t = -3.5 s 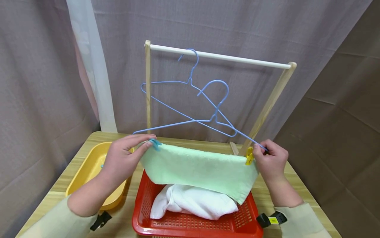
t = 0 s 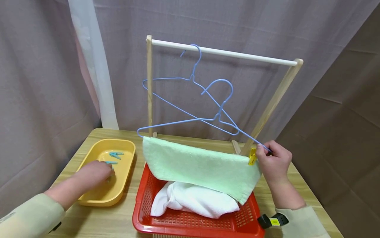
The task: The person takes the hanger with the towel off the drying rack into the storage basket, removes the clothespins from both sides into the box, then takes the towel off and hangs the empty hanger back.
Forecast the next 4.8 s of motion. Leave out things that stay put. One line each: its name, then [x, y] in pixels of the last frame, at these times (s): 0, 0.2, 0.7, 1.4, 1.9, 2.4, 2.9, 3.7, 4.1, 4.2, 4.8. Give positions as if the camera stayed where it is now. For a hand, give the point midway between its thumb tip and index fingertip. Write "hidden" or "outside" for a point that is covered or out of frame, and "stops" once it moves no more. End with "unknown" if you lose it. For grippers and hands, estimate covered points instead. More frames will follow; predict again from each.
blue wire hanger: [218, 118] [219, 119] [218, 118] [218, 119] [218, 119] [218, 118] [219, 116] [215, 116] [213, 116] [213, 115] [209, 116]
light green towel: [202, 166] [203, 166] [202, 166] [202, 166] [202, 166] [202, 166] [204, 165] [207, 172] [209, 176] [209, 179] [193, 159]
left hand: [115, 179] [116, 178] [116, 174] [124, 164] [134, 164] [153, 165] [180, 166] [217, 155] [232, 153] [236, 153] [253, 153]

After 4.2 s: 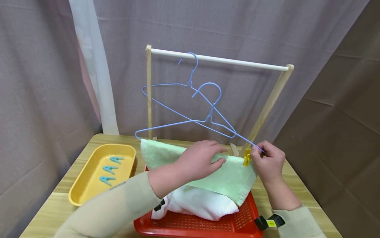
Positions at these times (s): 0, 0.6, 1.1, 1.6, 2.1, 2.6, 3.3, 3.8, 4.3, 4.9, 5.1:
blue wire hanger: [210, 119] [207, 120] [207, 120] [206, 120] [208, 119] [211, 119] [213, 120] [216, 120] [219, 122] [224, 124] [225, 124]
light green towel: [208, 180] [192, 161] [193, 161] [193, 162] [193, 162] [193, 161] [186, 157] [211, 173] [205, 171] [209, 171] [209, 171]
yellow clothespin: [247, 157] [245, 157] [245, 156] [243, 159] [245, 155] [242, 155] [233, 155] [207, 157] [182, 160] [139, 160] [131, 161]
left hand: [233, 155] [250, 154] [253, 154] [252, 156] [252, 152] [250, 150] [241, 154] [218, 155] [193, 161] [151, 159] [142, 160]
right hand: [262, 149] [259, 149] [259, 149] [258, 149] [260, 149] [262, 149] [264, 151] [267, 152] [269, 154] [275, 156] [275, 156]

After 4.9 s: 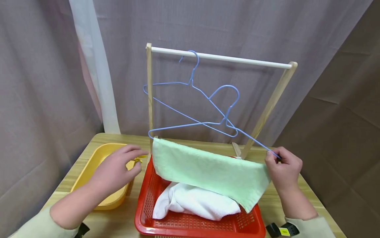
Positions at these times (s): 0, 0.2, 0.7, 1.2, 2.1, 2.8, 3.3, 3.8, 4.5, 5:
yellow clothespin: [140, 159] [131, 160] [119, 171] [111, 182] [107, 192] [105, 194] [105, 194] [105, 194] hidden hidden
left hand: [151, 158] [143, 159] [132, 169] [123, 184] [115, 195] [119, 185] [124, 173] [136, 162] [153, 151] [157, 147]

